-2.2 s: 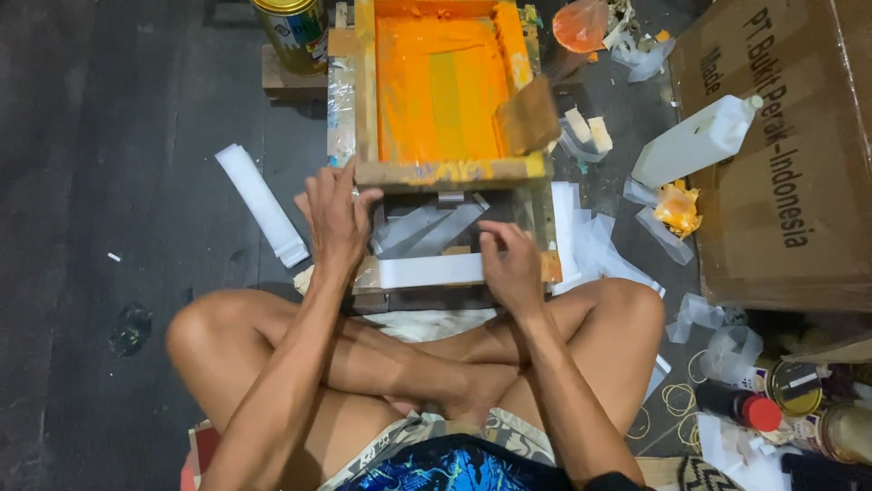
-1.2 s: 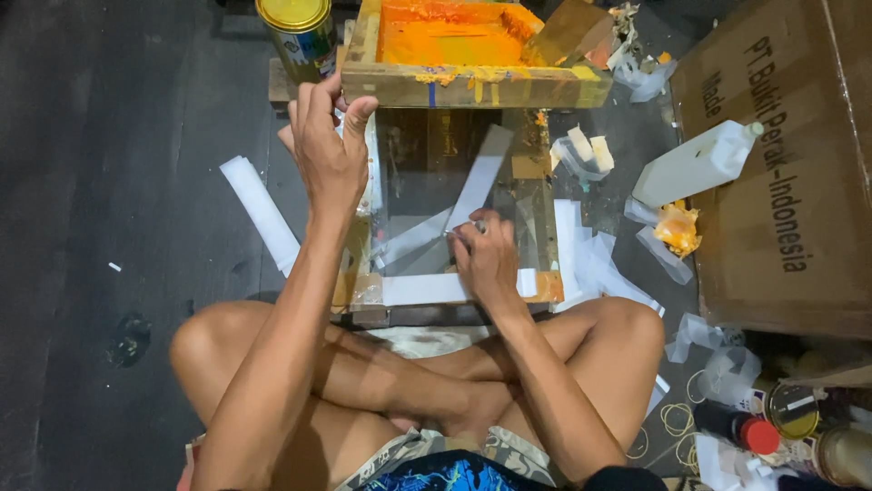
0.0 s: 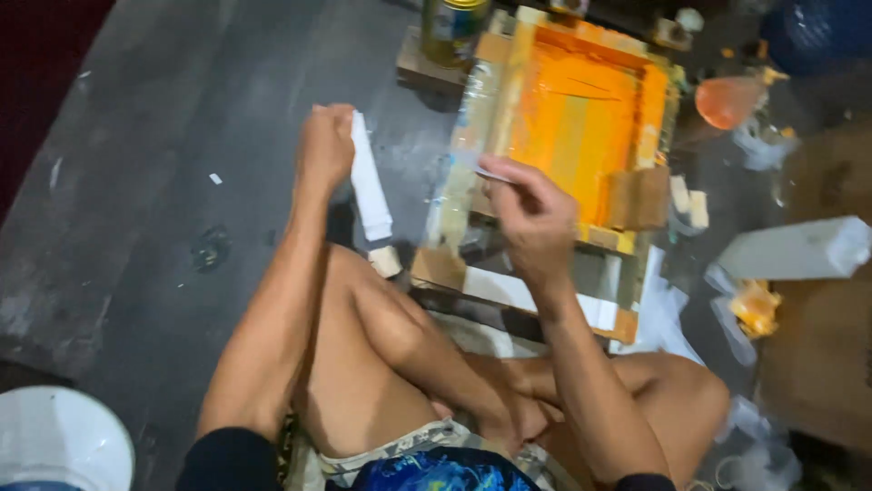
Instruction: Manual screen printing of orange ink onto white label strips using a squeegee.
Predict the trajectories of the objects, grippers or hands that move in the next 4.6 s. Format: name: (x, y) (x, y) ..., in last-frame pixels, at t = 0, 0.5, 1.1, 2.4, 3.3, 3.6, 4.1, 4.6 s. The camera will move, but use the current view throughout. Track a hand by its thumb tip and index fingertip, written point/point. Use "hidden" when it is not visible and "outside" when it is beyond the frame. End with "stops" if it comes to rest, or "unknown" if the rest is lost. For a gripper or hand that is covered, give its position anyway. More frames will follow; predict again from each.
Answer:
white label strip: (439, 225) (345, 190) (353, 175) hidden hidden hidden hidden hidden
left hand: (346, 115)/(352, 116) (311, 157)/(318, 163) (332, 158)/(321, 156) (359, 147)/(346, 137) (505, 309)/(515, 284) (518, 298)/(520, 281) (538, 289)/(546, 282) (533, 321)/(547, 284)
right hand: (494, 181)/(491, 172) (356, 190)/(352, 184) (371, 169)/(373, 164) (435, 206)/(426, 187) (552, 316)/(573, 289) (562, 318)/(579, 292) (584, 315)/(589, 293) (591, 305)/(605, 281)

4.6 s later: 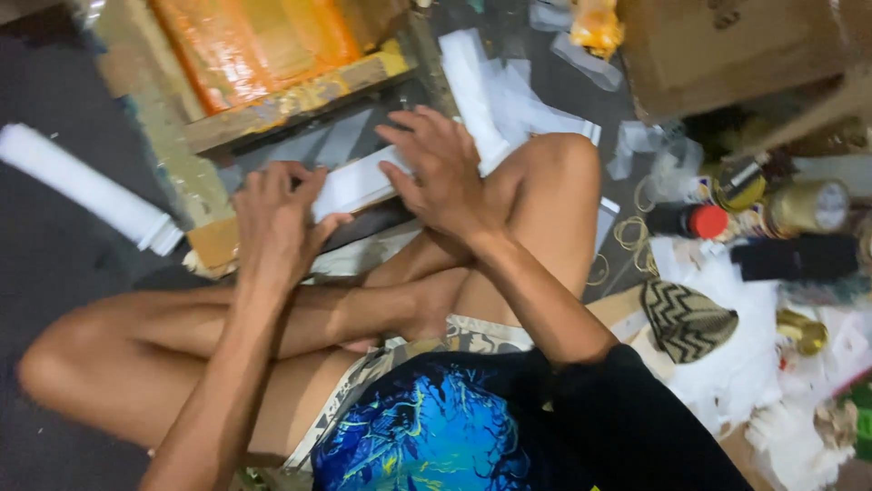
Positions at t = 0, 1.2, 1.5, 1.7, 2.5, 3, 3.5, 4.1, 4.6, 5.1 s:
wooden screen frame with orange ink: (262, 34) (262, 34) (262, 34) (262, 34) (264, 7) outside outside outside outside outside
white label strip: hidden (359, 180) (356, 178) (345, 157) (346, 155) (303, 124) (266, 60) (259, 48) (267, 98) hidden
left hand: (345, 222)/(328, 175) (320, 213)/(325, 213) (317, 192)/(307, 196) (301, 166)/(296, 169) (237, 161)/(191, 139) (165, 111)/(122, 89) outside outside (145, 94)/(97, 75) (228, 140)/(177, 119)
right hand: (384, 166)/(376, 132) (385, 170)/(385, 136) (385, 168)/(385, 134) (382, 156)/(384, 119) (398, 177)/(394, 174) (372, 163)/(331, 152) (309, 169)/(303, 131) (305, 147)/(296, 111) (318, 155)/(300, 143) (345, 98)/(328, 78)

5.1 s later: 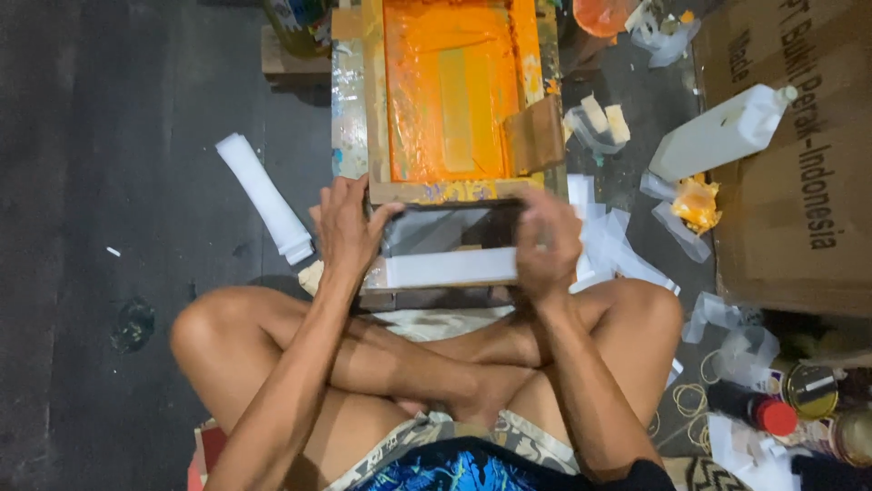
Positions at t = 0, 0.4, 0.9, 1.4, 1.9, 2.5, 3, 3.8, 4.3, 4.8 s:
wooden squeegee: (533, 136) (510, 117) (451, 71) (464, 176) (455, 66) (458, 164) (451, 64) (466, 175) (464, 94) (460, 127)
left hand: (406, 205)/(374, 179) (399, 113)/(372, 106) (394, 111)/(376, 106) (398, 117)/(374, 108) (395, 114)/(373, 108) (394, 112)/(371, 106) (388, 102)/(371, 103) stops
right hand: (529, 209)/(520, 191) (507, 133)/(518, 115) (451, 82)/(445, 68) (484, 188)/(461, 171) (464, 89)/(450, 73) (485, 176)/(458, 162) (468, 78)/(445, 62) (477, 180)/(470, 147) (475, 109)/(466, 90) (474, 135)/(464, 122)

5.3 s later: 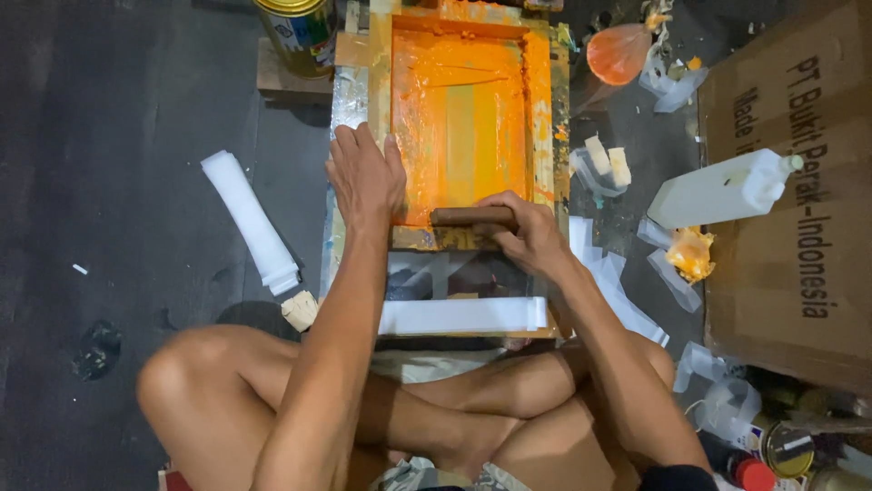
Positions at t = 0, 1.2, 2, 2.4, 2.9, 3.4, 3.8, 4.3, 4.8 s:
wooden squeegee: (473, 217) (468, 225) (465, 186) (469, 223) (460, 91) (465, 227) (468, 199) (457, 138) (470, 228)
right hand: (492, 227)/(481, 210) (488, 235)/(475, 216) (486, 193)/(469, 176) (498, 231)/(475, 216) (476, 104)/(465, 83) (494, 237)/(473, 220) (494, 211)/(472, 188) (478, 147)/(463, 133) (502, 240)/(476, 220)

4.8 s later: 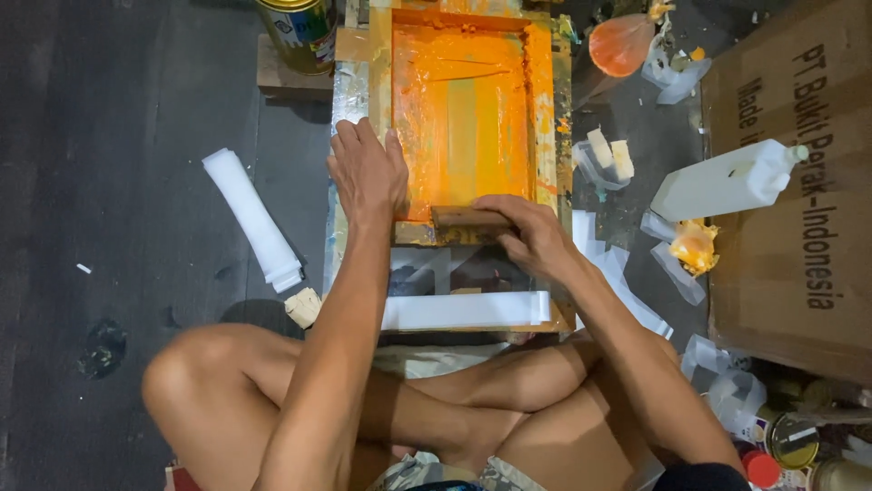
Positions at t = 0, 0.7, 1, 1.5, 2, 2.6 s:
wooden squeegee: (471, 217) (460, 113) (496, 213) (661, 271) (673, 279) (710, 309)
left hand: (386, 131)/(370, 124) (388, 127)/(367, 121) (397, 141)/(370, 128) (599, 274)/(604, 253) (640, 299)/(647, 275) (661, 325)/(674, 306)
right hand: (503, 228)/(477, 208) (478, 129)/(463, 108) (519, 227)/(509, 202) (671, 288)/(666, 283) (684, 301)/(680, 293) (720, 329)/(720, 327)

